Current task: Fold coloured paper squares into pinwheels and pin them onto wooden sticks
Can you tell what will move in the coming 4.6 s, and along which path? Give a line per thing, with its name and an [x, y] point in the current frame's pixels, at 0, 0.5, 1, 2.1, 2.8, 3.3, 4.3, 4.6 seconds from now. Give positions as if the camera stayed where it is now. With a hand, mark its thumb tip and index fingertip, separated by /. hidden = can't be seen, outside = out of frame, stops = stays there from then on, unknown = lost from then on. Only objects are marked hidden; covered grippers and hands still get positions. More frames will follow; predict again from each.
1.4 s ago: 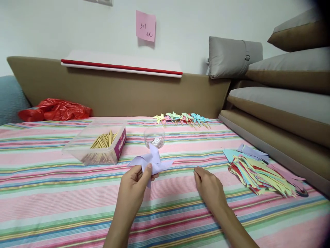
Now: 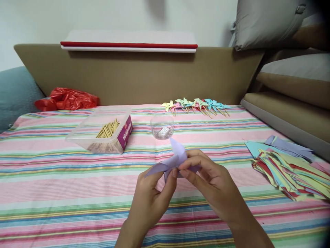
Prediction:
purple paper pinwheel: [176, 162] [177, 164] [180, 161] [186, 165] [184, 175] [184, 162] [181, 161] [179, 161]
left hand: [175, 170]/[176, 185] [176, 173]/[180, 177] [176, 170]/[177, 186] [178, 177]/[186, 175] [179, 179]/[189, 176] [175, 174]/[176, 189] [177, 173]/[184, 184] [177, 166]/[183, 174]
right hand: [182, 168]/[179, 170] [182, 169]/[181, 168] [183, 165]/[185, 148] [185, 172]/[181, 167] [188, 173]/[187, 174] [184, 171]/[186, 153] [188, 171]/[186, 175] [186, 171]/[184, 175]

